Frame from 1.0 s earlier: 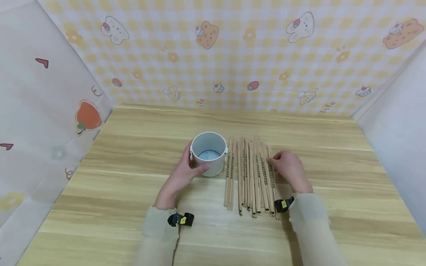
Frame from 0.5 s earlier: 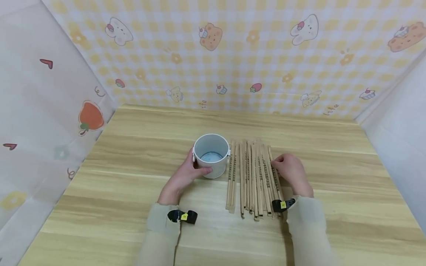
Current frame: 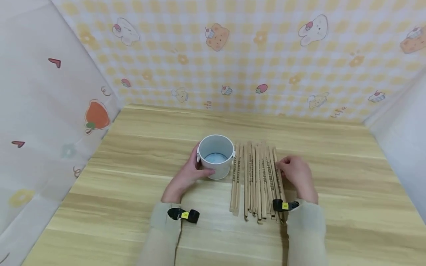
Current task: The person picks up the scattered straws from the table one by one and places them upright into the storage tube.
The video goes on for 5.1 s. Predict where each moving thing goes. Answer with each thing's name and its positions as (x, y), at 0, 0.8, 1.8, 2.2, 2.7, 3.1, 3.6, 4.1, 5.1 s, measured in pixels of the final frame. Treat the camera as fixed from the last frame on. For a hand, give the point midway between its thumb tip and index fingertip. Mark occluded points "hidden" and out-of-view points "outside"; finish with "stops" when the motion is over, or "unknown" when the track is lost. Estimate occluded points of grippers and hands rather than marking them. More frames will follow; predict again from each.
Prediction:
paper-wrapped straw: (279, 181) (284, 148) (254, 121) (230, 129) (221, 135) (218, 137) (218, 136) stops
right hand: (277, 164) (289, 135) (259, 117) (233, 122) (221, 127) (217, 132) (218, 132) (221, 131) (260, 136)

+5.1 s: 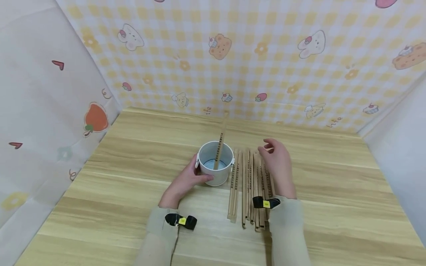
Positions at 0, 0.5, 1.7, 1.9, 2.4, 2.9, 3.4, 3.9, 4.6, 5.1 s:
paper-wrapped straw: hidden (270, 188) (270, 188) (271, 187) (274, 185) (278, 170) (274, 160) (272, 151) (269, 141) (258, 136)
right hand: (259, 143) (270, 153) (268, 162) (270, 162) (272, 162) (277, 148) (276, 138) (279, 134) (280, 134) (267, 131)

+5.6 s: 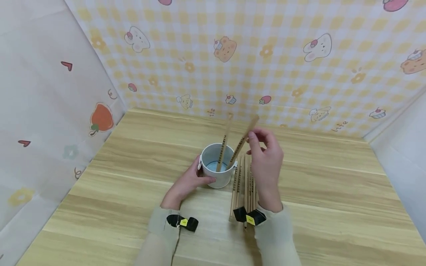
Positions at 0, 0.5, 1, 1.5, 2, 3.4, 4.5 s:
paper-wrapped straw: (243, 142) (233, 147) (235, 147) (229, 143) stops
right hand: (248, 132) (238, 137) (241, 135) (241, 135) (242, 136) (274, 160) (271, 174)

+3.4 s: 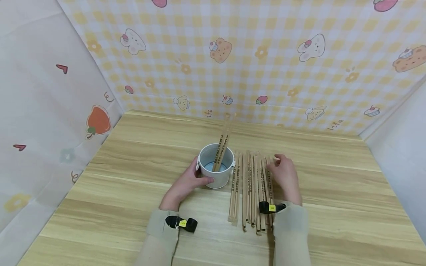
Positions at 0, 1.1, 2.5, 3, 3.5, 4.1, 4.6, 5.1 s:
paper-wrapped straw: (270, 190) (269, 189) (278, 161) (277, 149) (273, 139) (257, 136) (243, 139) (235, 146)
right hand: (271, 160) (268, 173) (280, 143) (292, 137) (285, 130) (263, 126) (245, 131) (237, 135)

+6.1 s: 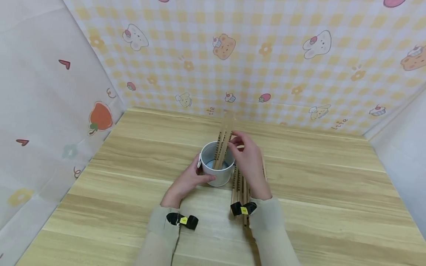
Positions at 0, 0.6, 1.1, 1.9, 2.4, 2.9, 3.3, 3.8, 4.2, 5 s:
paper-wrapped straw: hidden hidden (265, 187) (265, 187) (265, 187) (268, 184) (273, 175) (283, 148) (285, 132) (283, 138)
right hand: (228, 139) (238, 136) (259, 138) (264, 156) (264, 158) (265, 159) (268, 155) (276, 138) (281, 131) (285, 132)

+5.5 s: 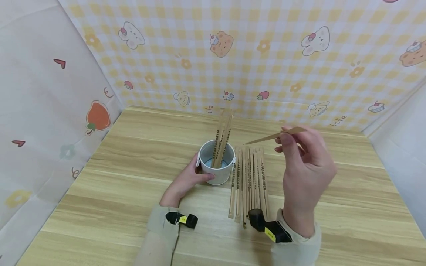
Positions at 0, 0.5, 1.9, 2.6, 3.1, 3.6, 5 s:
paper-wrapped straw: (273, 136) (256, 139) (233, 146) (228, 143) stops
right hand: (282, 131) (265, 128) (237, 134) (228, 139) (241, 135) (254, 140) (260, 158)

